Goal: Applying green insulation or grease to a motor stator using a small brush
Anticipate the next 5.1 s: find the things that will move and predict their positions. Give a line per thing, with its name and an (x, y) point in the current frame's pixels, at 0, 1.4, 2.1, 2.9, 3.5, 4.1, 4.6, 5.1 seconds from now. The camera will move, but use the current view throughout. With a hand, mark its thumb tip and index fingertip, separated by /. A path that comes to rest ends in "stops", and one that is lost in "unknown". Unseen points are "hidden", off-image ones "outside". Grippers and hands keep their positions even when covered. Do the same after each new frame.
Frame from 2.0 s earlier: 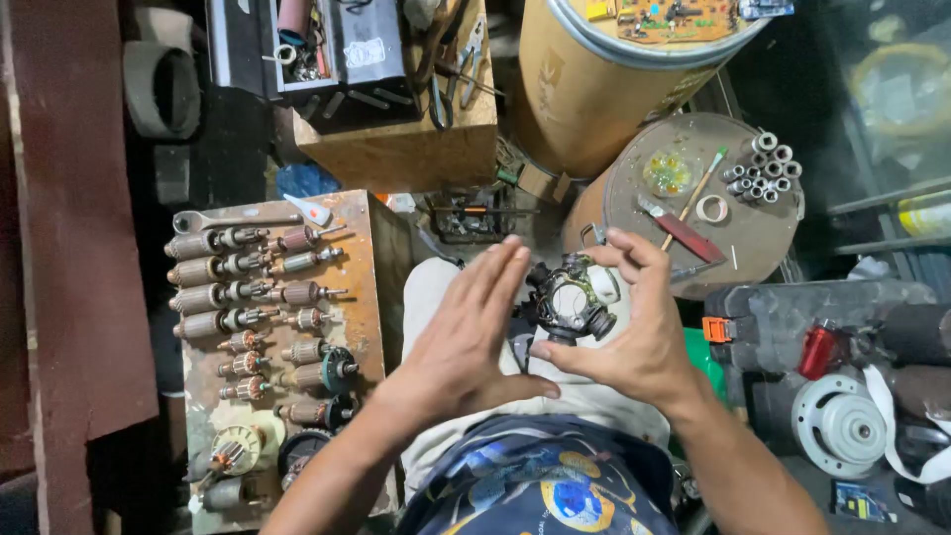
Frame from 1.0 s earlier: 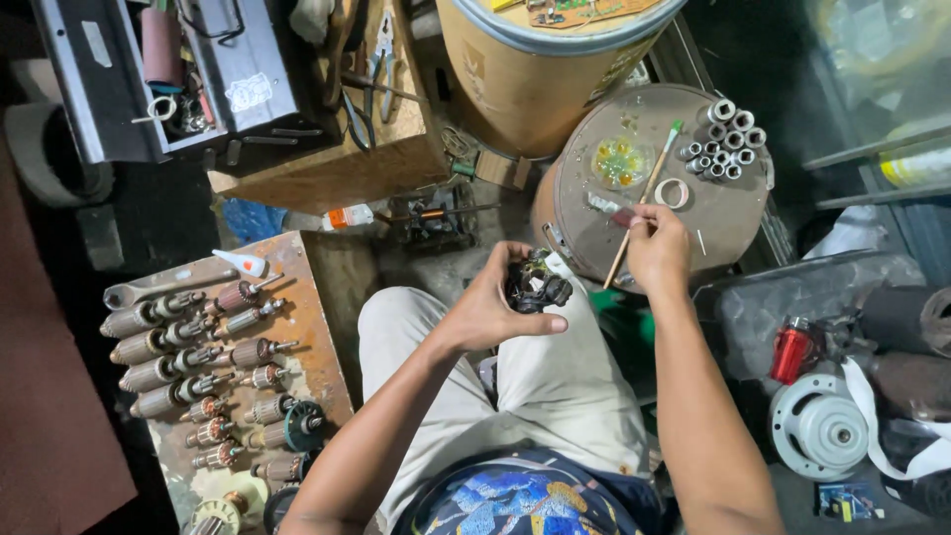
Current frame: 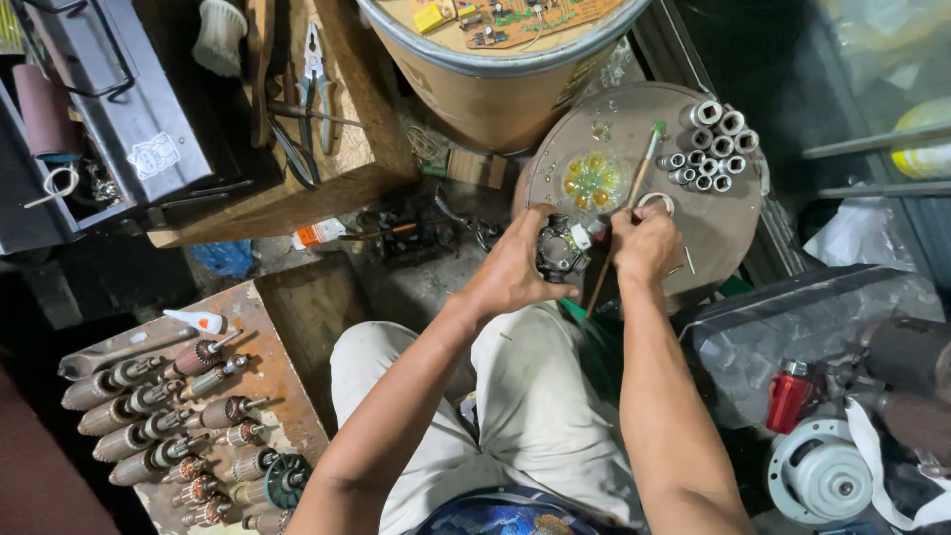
black motor stator with a white-taped coil: (560, 248) (545, 289) (564, 273) (581, 273) (581, 270) (578, 270) (509, 285) (416, 421)
long wooden paintbrush with green bristles: (624, 217) (687, 168) (779, 247) (672, 192) (708, 191) (734, 214) (753, 249) (676, 465)
red utility knife: (602, 232) (612, 288) stops
left hand: (573, 295)/(558, 207) (561, 334)/(544, 255) (570, 318)/(563, 242) (587, 317)/(578, 240) (590, 316)/(579, 239) (589, 317)/(575, 237) (544, 332)/(489, 238) (472, 468)/(377, 371)
right hand: (630, 216)/(632, 216) (654, 191)/(686, 177) (731, 211)/(735, 193) (630, 194)/(630, 198) (664, 190)/(656, 192) (719, 191)/(711, 202) (769, 244)/(759, 232) (685, 434)/(694, 418)

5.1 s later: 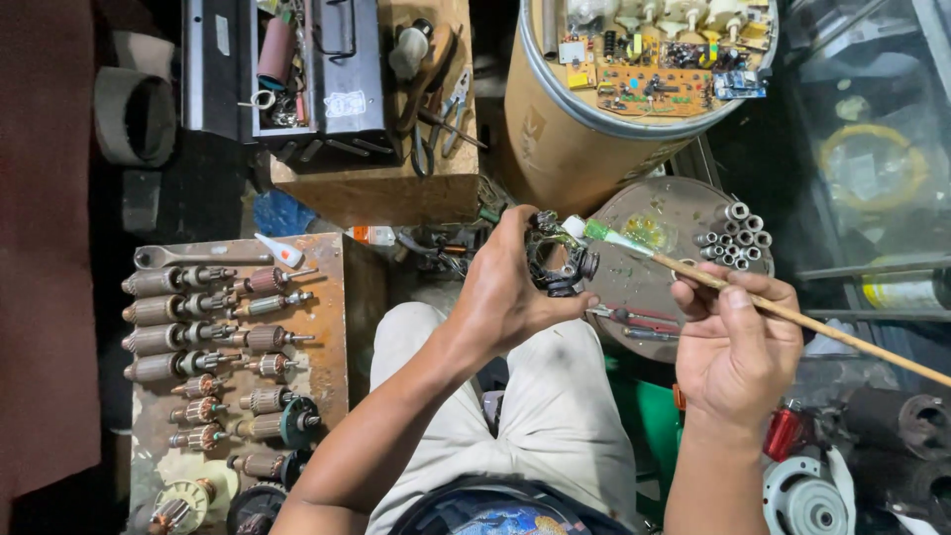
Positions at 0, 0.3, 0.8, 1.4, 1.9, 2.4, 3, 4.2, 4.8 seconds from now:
black motor stator with a white-taped coil: (556, 259) (538, 269) (525, 280) (520, 303) (521, 296) (519, 305) (525, 302) (535, 296) (536, 298)
long wooden paintbrush with green bristles: (736, 293) (722, 306) (727, 338) (734, 356) (733, 357) (737, 358) (739, 361) (736, 378) (744, 375)
left hand: (584, 302)/(543, 217) (571, 315)/(517, 226) (560, 334)/(505, 234) (560, 376)/(513, 252) (559, 349)/(495, 240) (559, 363)/(498, 250) (564, 358)/(505, 249) (563, 345)/(510, 241) (566, 348)/(510, 242)
right hand: (736, 295)/(745, 279) (713, 307)/(725, 290) (717, 346)/(740, 335) (742, 378)/(771, 366) (731, 368)/(766, 360) (745, 373)/(773, 368) (740, 373)/(770, 365) (723, 387)/(759, 386) (739, 385)/(775, 384)

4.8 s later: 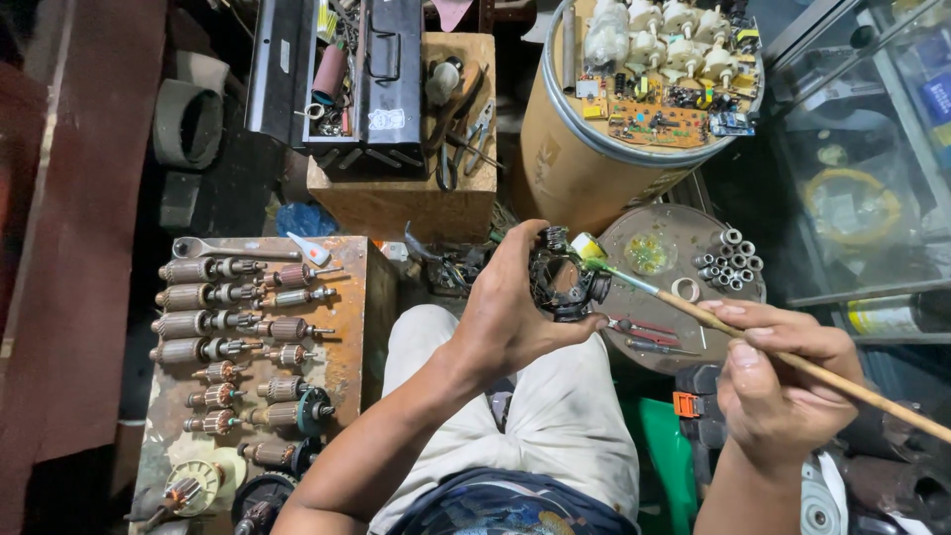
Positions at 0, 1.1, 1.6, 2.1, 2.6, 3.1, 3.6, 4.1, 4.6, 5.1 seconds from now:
black motor stator with a white-taped coil: (565, 275) (568, 277) (568, 280) (576, 277) (619, 267) (620, 297) (618, 305) (618, 304) (621, 299) (605, 243)
long wooden paintbrush with green bristles: (746, 339) (751, 320) (749, 315) (753, 321) (781, 289) (708, 278) (688, 270) (704, 304) (728, 309) (775, 284)
left hand: (590, 321)/(545, 225) (603, 328)/(553, 234) (605, 340)/(560, 235) (609, 333)/(566, 237) (642, 307)/(619, 227) (620, 328)/(626, 273) (612, 335)/(621, 285) (618, 332)/(624, 282) (623, 329)/(623, 276) (627, 284)/(595, 211)
right hand: (742, 349)/(773, 344) (747, 328)/(771, 314) (753, 327)/(775, 313) (759, 333)/(785, 323) (735, 271)/(739, 268) (662, 265)/(666, 262) (648, 262)/(653, 259) (680, 285)/(681, 290) (705, 287)/(709, 294) (773, 291)/(796, 279)

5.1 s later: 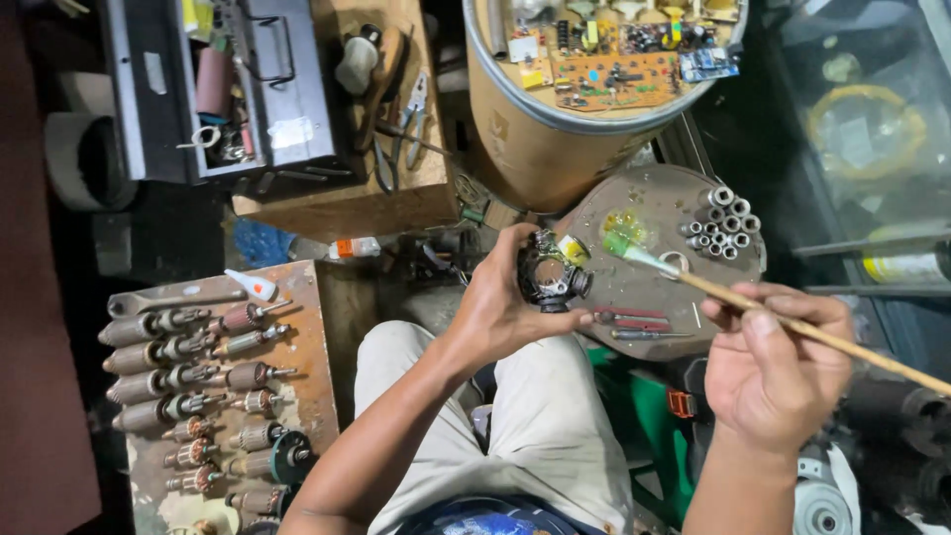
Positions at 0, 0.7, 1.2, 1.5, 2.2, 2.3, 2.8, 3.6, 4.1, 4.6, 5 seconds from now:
black motor stator with a white-taped coil: (551, 270) (451, 364) (435, 379) (441, 376) (445, 379) (446, 379) (451, 380) (451, 379) (439, 394) (436, 406) (436, 421)
long wooden paintbrush with green bristles: (761, 311) (666, 437) (666, 463) (657, 475) (669, 481) (666, 481) (671, 476) (681, 469) (695, 474) (699, 480) (708, 488)
left hand: (580, 322)/(536, 229) (492, 400)/(418, 311) (476, 408)/(397, 327) (483, 412)/(403, 324) (487, 412)/(406, 326) (486, 413)/(407, 325) (488, 414)/(410, 326) (491, 423)/(407, 325) (492, 462)/(419, 337) (490, 480)/(417, 346) (486, 500)/(424, 361)
right hand: (759, 320)/(787, 305) (645, 444)/(681, 439) (649, 470)/(683, 467) (620, 467)/(654, 472) (642, 478)/(678, 489) (622, 465)/(653, 478) (649, 477)/(682, 489) (659, 472)/(689, 485) (688, 486)/(726, 500) (689, 489)/(734, 504) (711, 503)/(752, 520)

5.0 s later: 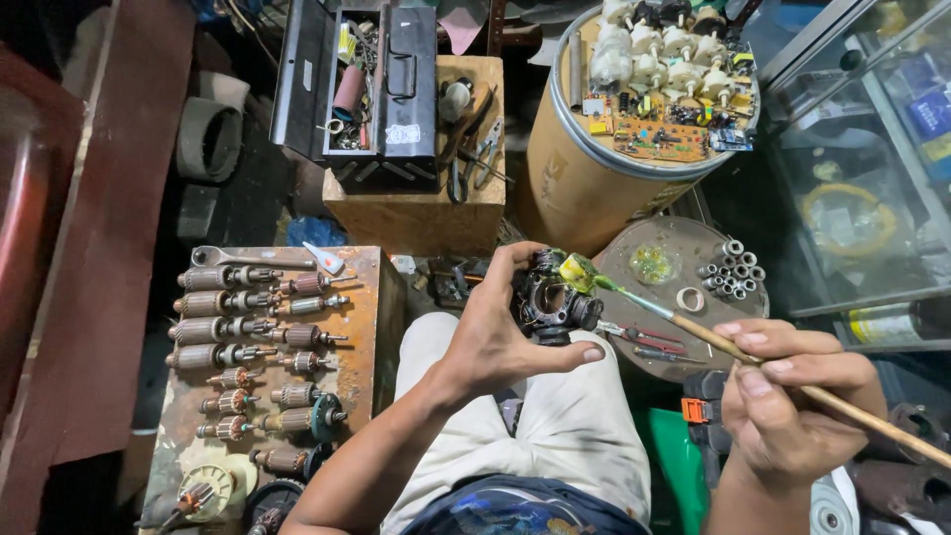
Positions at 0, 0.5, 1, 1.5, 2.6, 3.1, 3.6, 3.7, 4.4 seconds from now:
long wooden paintbrush with green bristles: (755, 363) (751, 363) (748, 363) (746, 356) (748, 359) (755, 328) (753, 367) (758, 354) (735, 380)
left hand: (589, 355)/(549, 254) (590, 357)/(548, 252) (592, 357)/(551, 253) (596, 354)/(549, 248) (571, 342)/(559, 247) (553, 338)/(567, 256) (554, 335)/(557, 241) (556, 329)/(556, 237) (558, 314)/(555, 233)
right hand: (756, 378)/(790, 376) (755, 382)/(791, 379) (749, 378)/(783, 375) (735, 365)/(772, 363) (736, 364)/(768, 360) (762, 341)/(790, 326) (744, 373)/(776, 366) (754, 358)/(796, 359) (692, 367)/(723, 364)

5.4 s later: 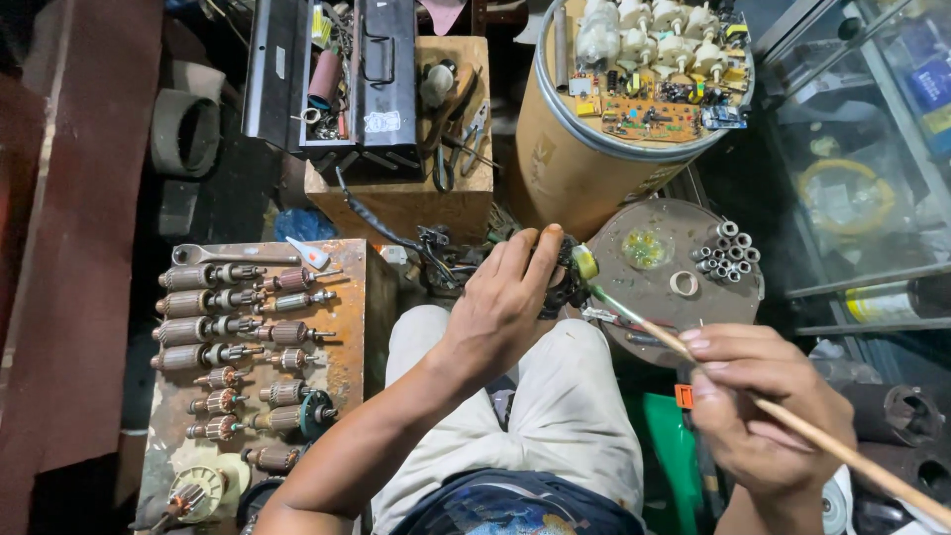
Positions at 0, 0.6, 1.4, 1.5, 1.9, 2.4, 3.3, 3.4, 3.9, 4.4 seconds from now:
black motor stator with a white-taped coil: (563, 276) (609, 271) (612, 299) (612, 300) (619, 300) (635, 250) (679, 227) (678, 228) (677, 222) (676, 219)
long wooden paintbrush with green bristles: (739, 386) (750, 299) (698, 284) (709, 284) (713, 307) (746, 295) (838, 297) (844, 299) (841, 326) (836, 333)
left hand: (557, 285)/(557, 224) (609, 308)/(616, 235) (600, 323)/(618, 277) (600, 323)/(617, 279) (605, 325)/(619, 278) (635, 285)/(644, 218) (646, 252)/(691, 191) (645, 252)/(691, 192) (646, 254)/(690, 185) (644, 249)/(690, 181)
right hand: (694, 378)/(726, 372) (707, 279)/(712, 274) (657, 277)/(660, 273) (664, 276)/(665, 273) (684, 288)/(687, 292) (740, 279)/(738, 283) (809, 271)/(812, 267) (805, 271)/(812, 267) (782, 278)/(792, 281) (776, 281)/(784, 282)

